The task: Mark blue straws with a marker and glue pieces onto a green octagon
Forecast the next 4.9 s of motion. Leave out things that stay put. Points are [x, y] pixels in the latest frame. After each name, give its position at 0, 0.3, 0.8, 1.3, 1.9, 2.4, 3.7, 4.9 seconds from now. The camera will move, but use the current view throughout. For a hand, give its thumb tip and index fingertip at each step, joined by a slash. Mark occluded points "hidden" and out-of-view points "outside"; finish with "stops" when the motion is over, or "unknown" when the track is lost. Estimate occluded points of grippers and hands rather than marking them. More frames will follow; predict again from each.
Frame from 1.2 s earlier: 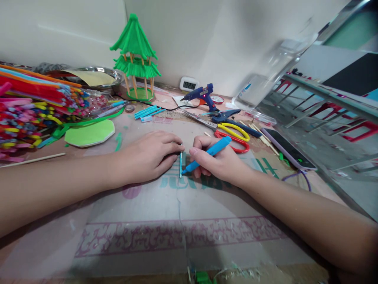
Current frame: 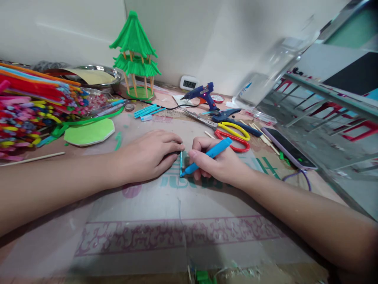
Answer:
blue marker: [207, 156] [207, 156] [207, 156] [207, 155] [207, 146] stops
left hand: [178, 156]/[183, 154] [178, 155]/[184, 154] [178, 156]/[183, 154] [177, 156]/[183, 154] [177, 155]/[185, 152] [177, 155]/[185, 149] [185, 184]/[186, 142] [184, 185]/[186, 142]
right hand: [182, 156]/[196, 163] [181, 156]/[195, 162] [182, 153]/[196, 163] [184, 151]/[197, 162] [185, 141]/[197, 150] [186, 138]/[197, 147] [185, 147]/[199, 147] [184, 148]/[199, 147]

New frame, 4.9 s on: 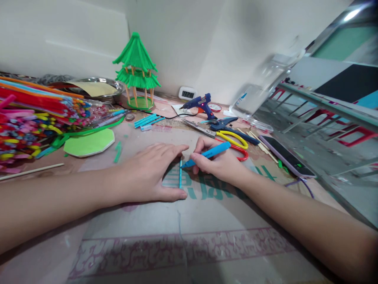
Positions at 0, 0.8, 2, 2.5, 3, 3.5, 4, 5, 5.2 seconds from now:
blue marker: [207, 155] [207, 148] [206, 149] [206, 147] [206, 147] [206, 147] [206, 149] [206, 153] [207, 154]
left hand: [184, 196]/[185, 152] [185, 195]/[187, 153] [184, 195]/[180, 169] [185, 195]/[180, 168] [185, 194]/[179, 168] [184, 193]/[183, 161] [184, 194]/[184, 155] stops
right hand: [184, 159]/[198, 157] [184, 149]/[197, 150] [185, 149]/[198, 150] [186, 146]/[198, 148] [186, 148]/[198, 149] [186, 146]/[198, 148] [186, 150]/[198, 151] [184, 157]/[197, 156] [183, 158]/[197, 156]

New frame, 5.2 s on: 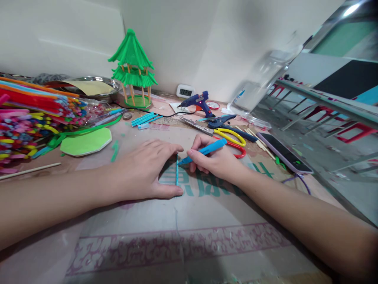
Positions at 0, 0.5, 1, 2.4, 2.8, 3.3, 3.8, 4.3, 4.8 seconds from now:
blue marker: [203, 151] [202, 150] [202, 153] [201, 149] [201, 148] [207, 142] [206, 142] [204, 145] [203, 145]
left hand: [181, 191]/[180, 154] [179, 190]/[180, 153] [179, 191]/[180, 152] [178, 190]/[183, 154] [177, 189]/[184, 150] [179, 189]/[183, 155] [181, 191]/[180, 171] stops
right hand: [180, 156]/[194, 154] [180, 152]/[193, 151] [178, 158]/[193, 155] [178, 152]/[192, 151] [178, 150]/[192, 149] [190, 137]/[196, 140] [190, 138]/[199, 140] [188, 142]/[197, 145] [188, 144]/[197, 147]

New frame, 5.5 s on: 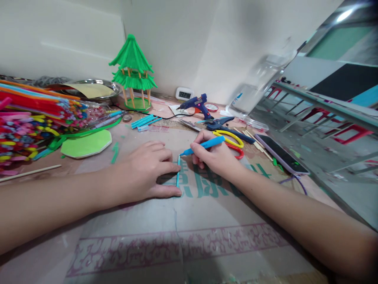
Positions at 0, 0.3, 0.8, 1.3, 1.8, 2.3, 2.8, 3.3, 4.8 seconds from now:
blue marker: [202, 147] [203, 149] [202, 149] [203, 148] [203, 145] [203, 148] [201, 149] [202, 152] [202, 158]
left hand: [181, 193]/[179, 171] [181, 193]/[179, 171] [181, 192]/[180, 171] [181, 193]/[180, 171] [181, 192]/[179, 171] [181, 192]/[180, 171] [180, 192]/[176, 172] [180, 192]/[175, 173] [178, 191]/[180, 157]
right hand: [187, 145]/[196, 148] [185, 149]/[195, 150] [187, 147]/[196, 150] [187, 147]/[196, 149] [187, 142]/[196, 146] [187, 144]/[196, 147] [185, 147]/[195, 150] [184, 151]/[194, 152] [182, 160]/[194, 161]

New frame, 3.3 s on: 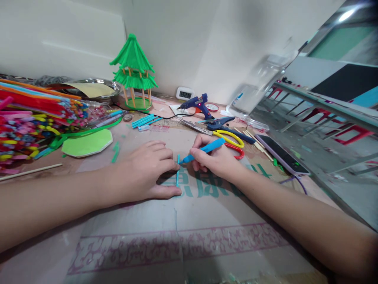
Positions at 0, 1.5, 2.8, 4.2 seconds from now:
blue marker: [202, 151] [202, 157] [217, 139] [274, 103]
left hand: [180, 192]/[175, 172] [178, 190]/[180, 157] [179, 194]/[182, 157] [179, 127]/[186, 123]
right hand: [185, 151]/[195, 152] [182, 160]/[194, 161] [202, 132]/[210, 141] [258, 90]/[259, 108]

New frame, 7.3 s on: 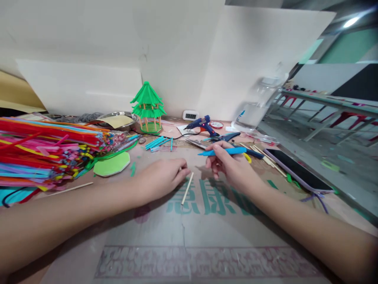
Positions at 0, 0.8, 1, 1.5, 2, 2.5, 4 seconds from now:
blue marker: [223, 152] [211, 163] stops
short plain wooden stick: [187, 189] [181, 190] [181, 187] [184, 185] [189, 191] [196, 191] [195, 191]
left hand: [188, 173]/[183, 178] [183, 215]/[195, 184] [175, 203]/[187, 180] [187, 203]/[182, 179] [191, 208]/[185, 185] [187, 193]/[197, 189] [186, 193]/[194, 190]
right hand: [210, 145]/[209, 153] [198, 161]/[192, 159] [198, 162]/[192, 159] [195, 164]/[190, 159] [200, 156]/[190, 159] [195, 161]/[200, 163] [196, 163]/[203, 166]

